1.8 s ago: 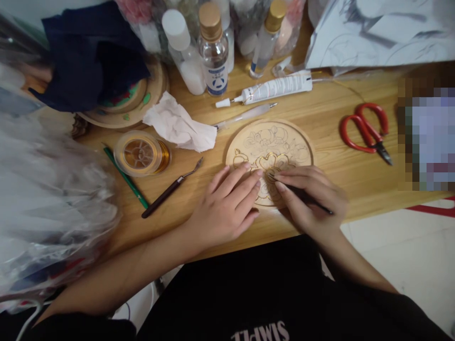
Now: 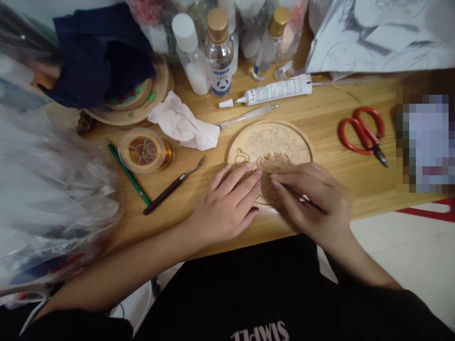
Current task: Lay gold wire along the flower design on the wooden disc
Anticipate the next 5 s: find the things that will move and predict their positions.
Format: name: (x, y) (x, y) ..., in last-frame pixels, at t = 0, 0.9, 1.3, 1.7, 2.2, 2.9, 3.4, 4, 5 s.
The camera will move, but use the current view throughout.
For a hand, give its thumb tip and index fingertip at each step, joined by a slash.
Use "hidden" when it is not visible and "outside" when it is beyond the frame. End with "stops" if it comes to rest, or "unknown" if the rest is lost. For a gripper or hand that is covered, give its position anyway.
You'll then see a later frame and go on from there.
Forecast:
black tweezers: (299, 194) (298, 199) (302, 193) (354, 187) (310, 193) (303, 187) (301, 186) stops
right hand: (276, 185)/(271, 185) (275, 187)/(273, 188) (279, 184)/(275, 183) (315, 170)/(315, 159) (286, 181)/(290, 168) (272, 180)/(269, 176) (273, 180)/(270, 177) (272, 179)/(268, 177) (272, 181)/(269, 180)

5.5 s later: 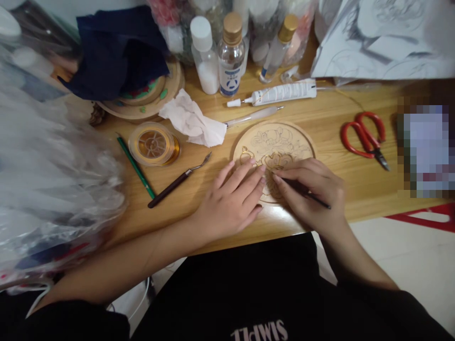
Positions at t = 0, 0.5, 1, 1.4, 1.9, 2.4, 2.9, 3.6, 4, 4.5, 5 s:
black tweezers: (302, 189) (301, 191) (301, 191) (300, 190) (298, 193) (295, 197) (301, 188) (297, 188) (341, 176) (359, 177) (368, 179)
left hand: (260, 202)/(264, 181) (260, 201)/(264, 181) (260, 200)/(264, 180) (259, 200)/(263, 180) (259, 201)/(263, 181) (260, 201)/(263, 181) (260, 201)/(263, 181) (260, 201)/(263, 180) (260, 203)/(265, 180) (273, 224)/(277, 182) (266, 213)/(263, 179)
right hand: (276, 180)/(273, 179) (276, 182)/(273, 179) (276, 181)/(275, 176) (276, 182)/(274, 178) (275, 183)/(274, 180) (274, 185)/(272, 182) (275, 178)/(273, 173) (272, 180)/(270, 176) (313, 158)/(318, 153) (333, 158)/(335, 152) (349, 161)/(339, 158)

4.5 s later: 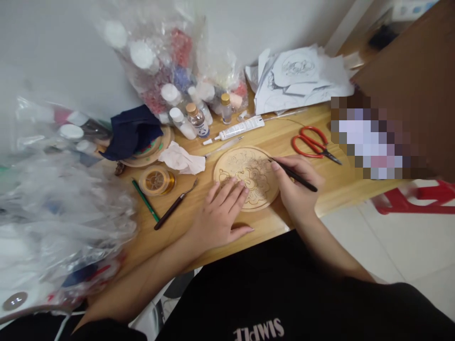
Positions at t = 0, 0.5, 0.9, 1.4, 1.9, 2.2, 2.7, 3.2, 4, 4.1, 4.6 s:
round wooden disc with flower design: (246, 179) (246, 179) (246, 179) (247, 178) (247, 181) (253, 185) (253, 185) (253, 185) (250, 185) stops
black tweezers: (293, 174) (301, 175) (301, 176) (296, 166) (300, 173) (304, 170) (316, 168) (337, 175) (318, 174) (314, 174) (317, 171)
left hand: (254, 226)/(248, 191) (245, 217)/(237, 190) (253, 229)/(243, 195) (230, 211)/(220, 188) (227, 207)/(223, 186) (226, 212)/(230, 207) (214, 178)/(212, 195) (214, 181)/(210, 174) (210, 190)/(211, 175) (209, 189)/(210, 175) (212, 198)/(214, 174)
right hand: (274, 165)/(272, 161) (281, 165)/(278, 164) (282, 168)/(276, 167) (280, 156)/(278, 150) (283, 161)/(278, 165) (289, 157)/(282, 162) (299, 153)/(292, 161) (322, 164)/(314, 170) (300, 170)/(296, 177) (297, 168)/(294, 175) (300, 165)/(298, 172)

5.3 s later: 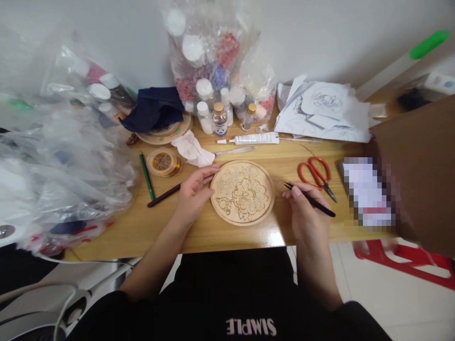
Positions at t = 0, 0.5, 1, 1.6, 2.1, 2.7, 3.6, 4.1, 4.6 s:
black tweezers: (311, 200) (300, 192) (296, 191) (295, 191) (295, 191) (295, 191) (290, 192) stops
left hand: (216, 191)/(219, 173) (217, 183)/(220, 178) (237, 211)/(243, 194) (248, 243)/(248, 210) (247, 240)/(247, 207) (231, 224)/(213, 192) (228, 220)/(212, 192) (220, 188)/(223, 185) (222, 178)/(225, 185)
right hand: (292, 187)/(293, 185) (289, 188)/(291, 177) (287, 189)/(288, 177) (286, 189)/(286, 176) (287, 188)/(286, 176) (288, 188)/(290, 175) unknown

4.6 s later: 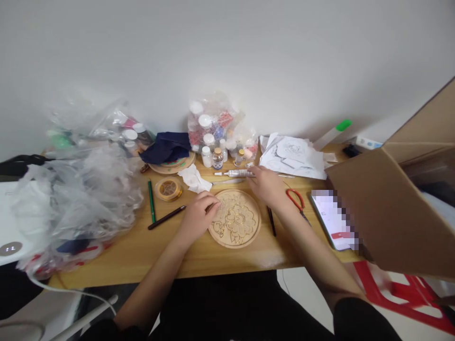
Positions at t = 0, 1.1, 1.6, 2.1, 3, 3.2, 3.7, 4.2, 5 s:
strand of gold wire: hidden hidden hidden (343, 300) (265, 226) (264, 226) (262, 224) (259, 222) (257, 227)
left hand: (218, 202)/(220, 208) (215, 201)/(213, 211) (217, 200)/(215, 212) (213, 201)/(215, 199) (207, 224)/(203, 234) (207, 222)/(202, 233) (206, 223)/(203, 232) (209, 215)/(208, 217) (221, 209)/(224, 207)
right hand: (249, 177)/(247, 173) (304, 179)/(295, 176) unknown

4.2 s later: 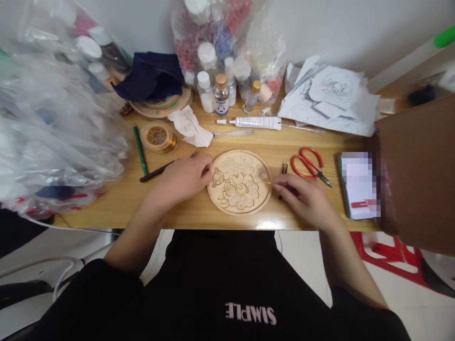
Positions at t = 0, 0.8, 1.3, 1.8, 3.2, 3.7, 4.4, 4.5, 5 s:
strand of gold wire: (267, 184) (263, 189) (256, 196) (258, 192) (235, 235) (234, 243) (276, 208) (265, 222) (248, 223)
left hand: (208, 172)/(207, 175) (221, 166)/(226, 164) (249, 195)/(246, 199) (245, 192)/(242, 196) (224, 233)/(211, 245) (216, 258)/(206, 263) (214, 204)/(209, 214) (215, 199)/(208, 209) (221, 216)/(210, 223)
right hand: (276, 186)/(269, 184) (270, 192)/(267, 192) (265, 199)/(263, 199) (268, 198)/(263, 197) (250, 237)/(248, 240) (252, 229)/(249, 228) (278, 181)/(285, 192) (286, 182)/(294, 194) (299, 197)/(300, 207)

